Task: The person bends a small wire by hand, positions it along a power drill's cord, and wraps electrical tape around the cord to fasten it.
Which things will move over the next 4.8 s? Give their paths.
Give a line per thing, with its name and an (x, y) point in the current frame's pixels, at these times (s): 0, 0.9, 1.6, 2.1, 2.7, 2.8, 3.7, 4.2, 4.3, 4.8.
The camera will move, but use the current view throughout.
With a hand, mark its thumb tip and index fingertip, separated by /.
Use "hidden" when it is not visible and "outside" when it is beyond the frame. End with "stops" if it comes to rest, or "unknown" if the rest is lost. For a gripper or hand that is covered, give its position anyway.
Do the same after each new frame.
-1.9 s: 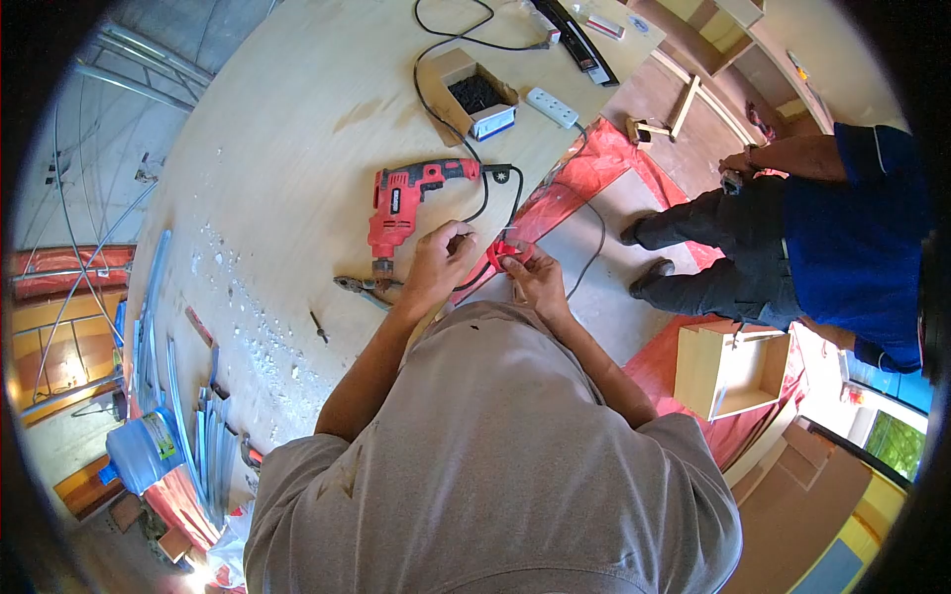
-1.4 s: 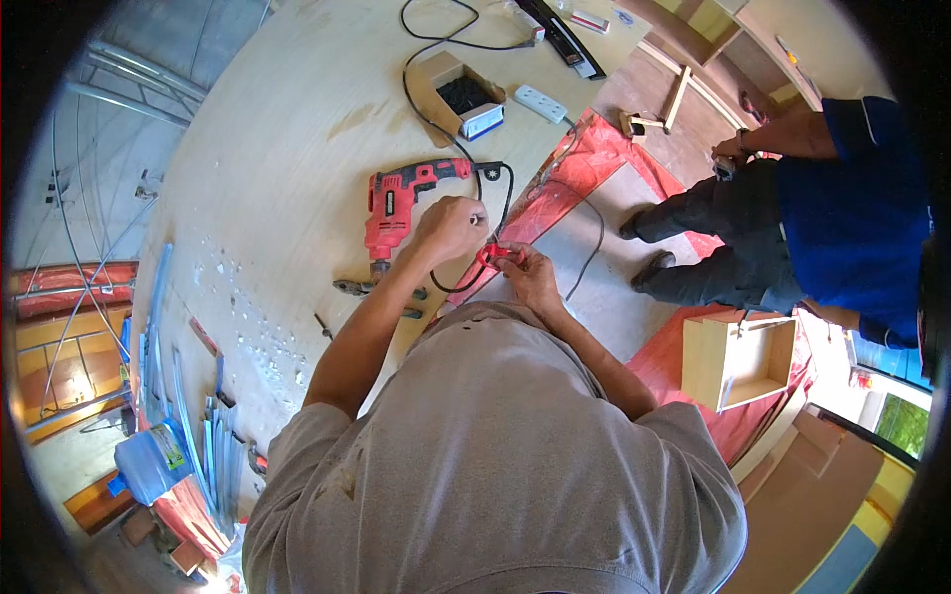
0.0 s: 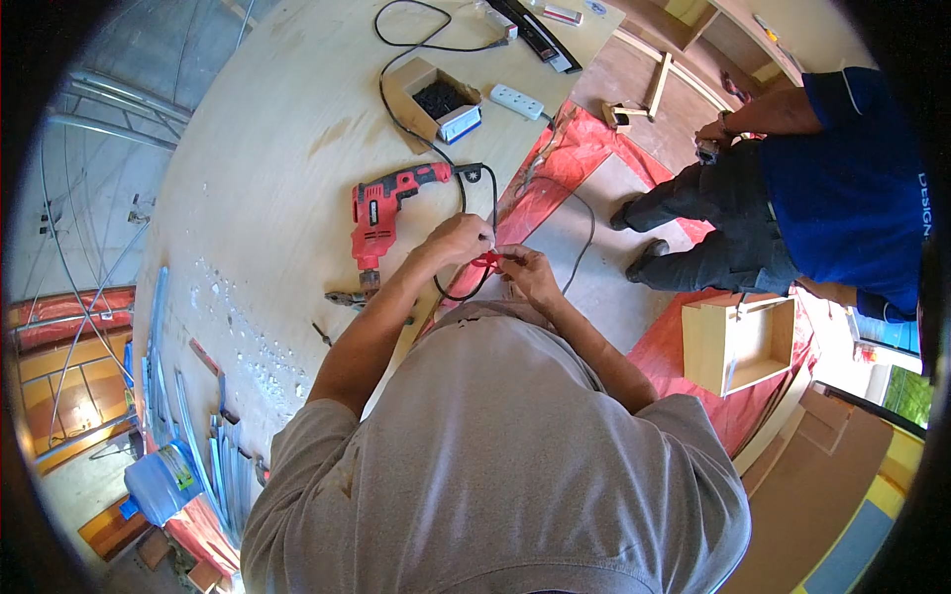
thin light-colored wire: (492, 245) (475, 250) (474, 264) (476, 262) (470, 253) (470, 254) (463, 260) hidden hidden hidden
black drill power cord: (489, 269) (490, 271) (482, 266) (482, 266) (482, 266) (481, 267) (475, 270) (462, 256) (465, 256) (480, 227)
small red tape piece: (486, 260) (490, 260) (475, 273) (480, 269) (472, 262) (469, 263) (466, 270) (454, 266) hidden hidden
left hand: (487, 244)/(488, 243) (455, 254)/(454, 263) (474, 263)/(481, 260) (474, 266)/(480, 262) (462, 254)/(464, 248) (462, 254)/(464, 249) (462, 264)/(461, 263) (464, 268)/(461, 261) (467, 270)/(462, 264) (461, 254)/(453, 247)
right hand: (499, 263)/(495, 252) (504, 262)/(509, 251) (483, 270)/(482, 266) (485, 257)/(480, 261) (486, 262)/(483, 254) (484, 261)/(482, 255) (469, 269)/(473, 257) (464, 268)/(461, 265) (466, 264)/(465, 263) (480, 247)/(475, 244)

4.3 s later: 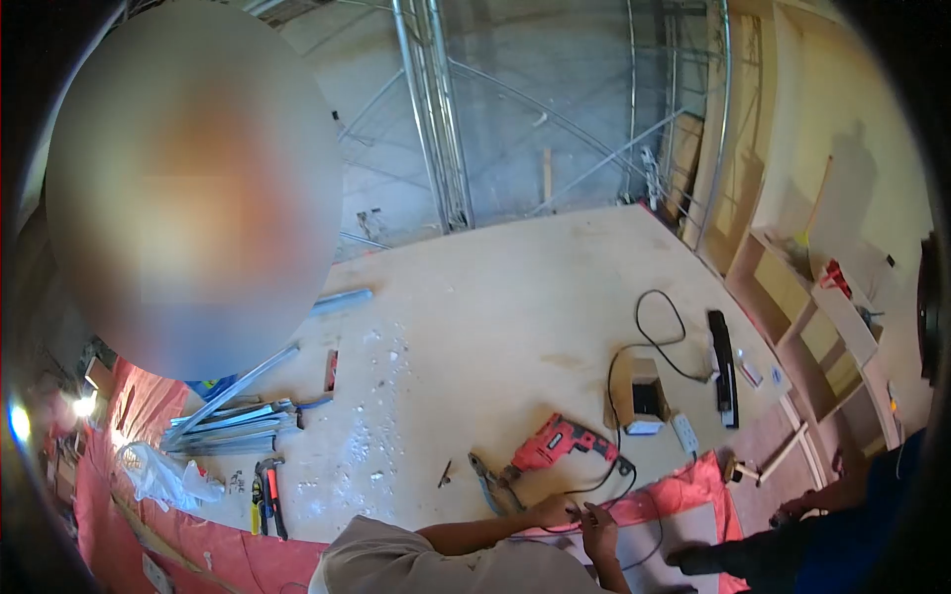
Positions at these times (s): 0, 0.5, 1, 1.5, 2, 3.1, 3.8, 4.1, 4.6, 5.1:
black drill power cord: (585, 511) (605, 500) (600, 508) (594, 517) (592, 519) (588, 515) (595, 518) (594, 518) (587, 520) (586, 522)
right hand: (585, 516)/(583, 515) (589, 512)/(587, 508) (617, 533)/(618, 522) (596, 522)/(595, 523) (596, 522)/(594, 522) (587, 517)/(590, 519) (593, 512)/(594, 512) (588, 519)/(588, 519) stops

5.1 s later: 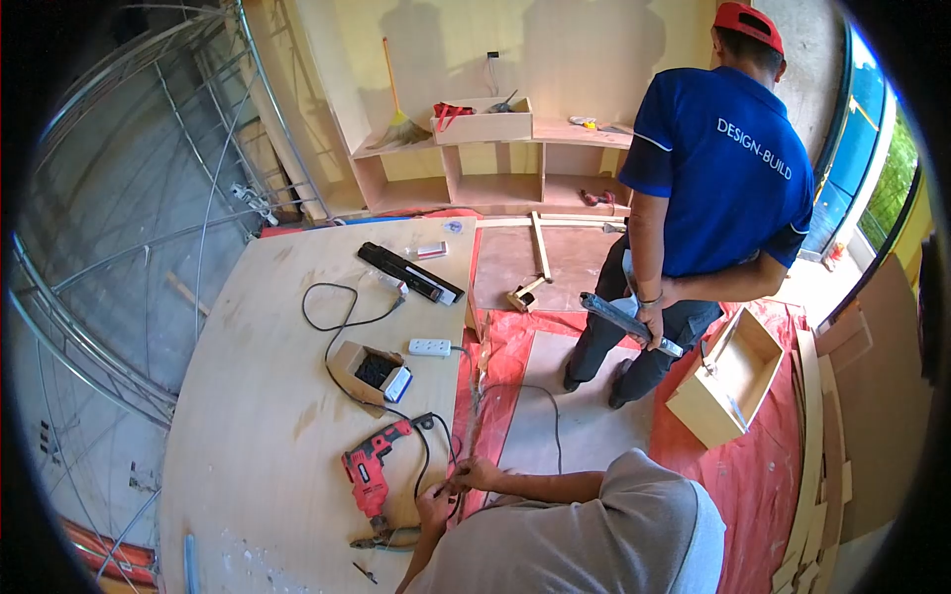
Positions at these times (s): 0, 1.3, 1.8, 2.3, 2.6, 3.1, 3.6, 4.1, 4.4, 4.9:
thin light-colored wire: hidden (451, 483) (445, 482) (445, 482) (446, 481) hidden hidden hidden hidden (431, 489)
left hand: (449, 486)/(450, 482) (451, 485)/(452, 483) (447, 486)/(446, 484) (448, 481)/(448, 484) (444, 486)/(444, 484) (438, 484)/(434, 480) (433, 489)/(435, 489) (434, 490)/(434, 491) (433, 485)/(430, 486) (422, 493)/(424, 492)
right hand: (452, 479)/(455, 481) (453, 483)/(454, 479) (452, 481)/(454, 476) (452, 483)/(452, 478) (447, 486)/(441, 469) (445, 492)/(433, 483) stops

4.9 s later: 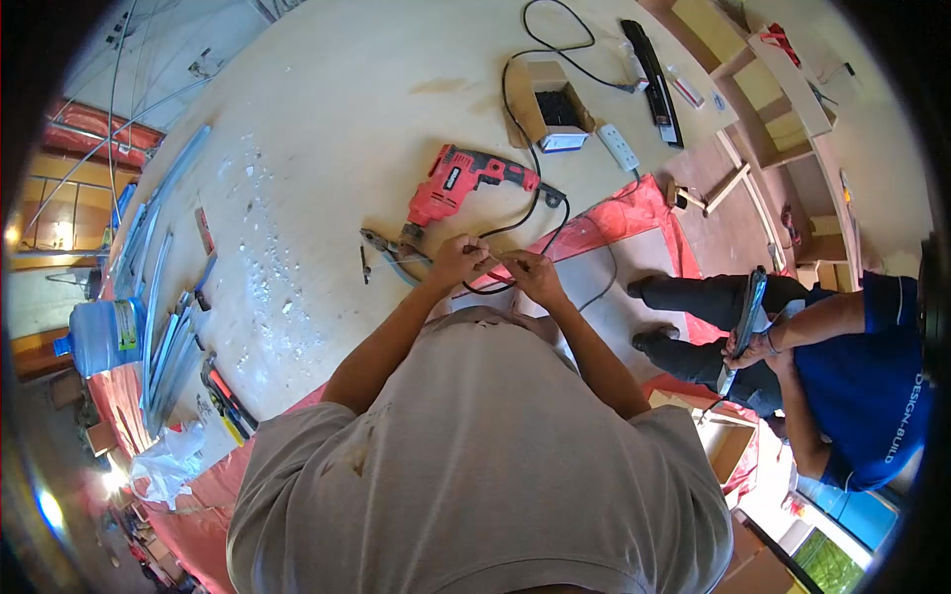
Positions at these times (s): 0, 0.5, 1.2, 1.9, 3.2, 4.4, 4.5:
thin light-colored wire: (496, 255) (502, 256) (488, 269) (471, 276) (476, 273) (505, 265) (501, 259)
small red tape piece: (495, 267) (503, 265) hidden hidden hidden (515, 275) (516, 275)
left hand: (484, 251)/(485, 251) (504, 264)/(509, 246) (477, 275)/(470, 273) (440, 284)/(434, 282) (474, 277)/(463, 277) (482, 244)/(474, 248) (469, 241)/(464, 242)
right hand: (509, 262)/(506, 258) (508, 260)/(507, 257) (507, 269)/(507, 266) (509, 271)/(506, 268) (498, 276)/(491, 272) (535, 272)/(529, 271) (540, 272)/(534, 272)

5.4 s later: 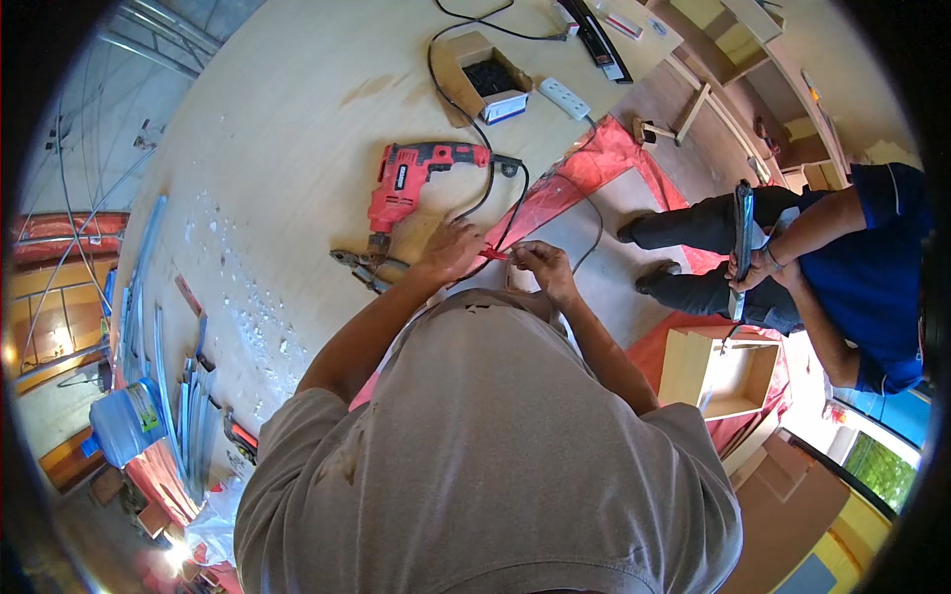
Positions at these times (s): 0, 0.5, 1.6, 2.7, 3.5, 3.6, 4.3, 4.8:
thin light-colored wire: (501, 249) (478, 248) (465, 239) (473, 246) (445, 250) (446, 251) (452, 253) (463, 250)
black drill power cord: (493, 254) (488, 251) (483, 258) (495, 255) (458, 262) (458, 261) (468, 260) (471, 258)
small red tape piece: (493, 254) (479, 259) (484, 252) (495, 254) (457, 259) (461, 258) (474, 255) (476, 255)
left hand: (477, 250)/(476, 246) (475, 247)/(483, 249) (474, 248)/(474, 250) (426, 242)/(421, 242) (443, 258)/(457, 256) (442, 260)/(454, 257) (441, 251)/(444, 256) (441, 253)/(442, 261)
right hand: (520, 253)/(515, 250) (484, 261)/(482, 258) (482, 232)/(480, 227) (542, 262)/(542, 259) (450, 248)/(445, 244) (445, 239)/(445, 237) (454, 244)/(456, 242) (476, 255)/(472, 247)

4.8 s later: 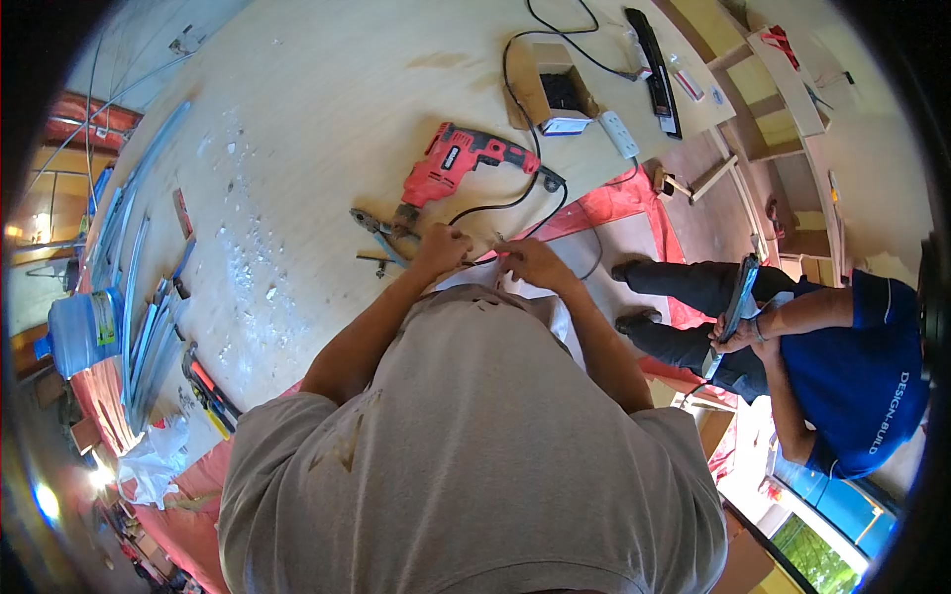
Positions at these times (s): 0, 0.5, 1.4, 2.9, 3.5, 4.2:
small red tape piece: (502, 255) (484, 260) (488, 259) (494, 245) (496, 241) (494, 237)
left hand: (469, 243)/(465, 251) (472, 251)/(469, 263) (478, 249)/(477, 257) (475, 251)/(476, 247) (480, 251)/(476, 251) (491, 252)/(483, 251)
right hand: (504, 256)/(500, 247) (486, 246)/(482, 248) (496, 253)/(499, 251) (488, 255)/(490, 243) (488, 251)/(495, 250) (496, 249)/(491, 245)

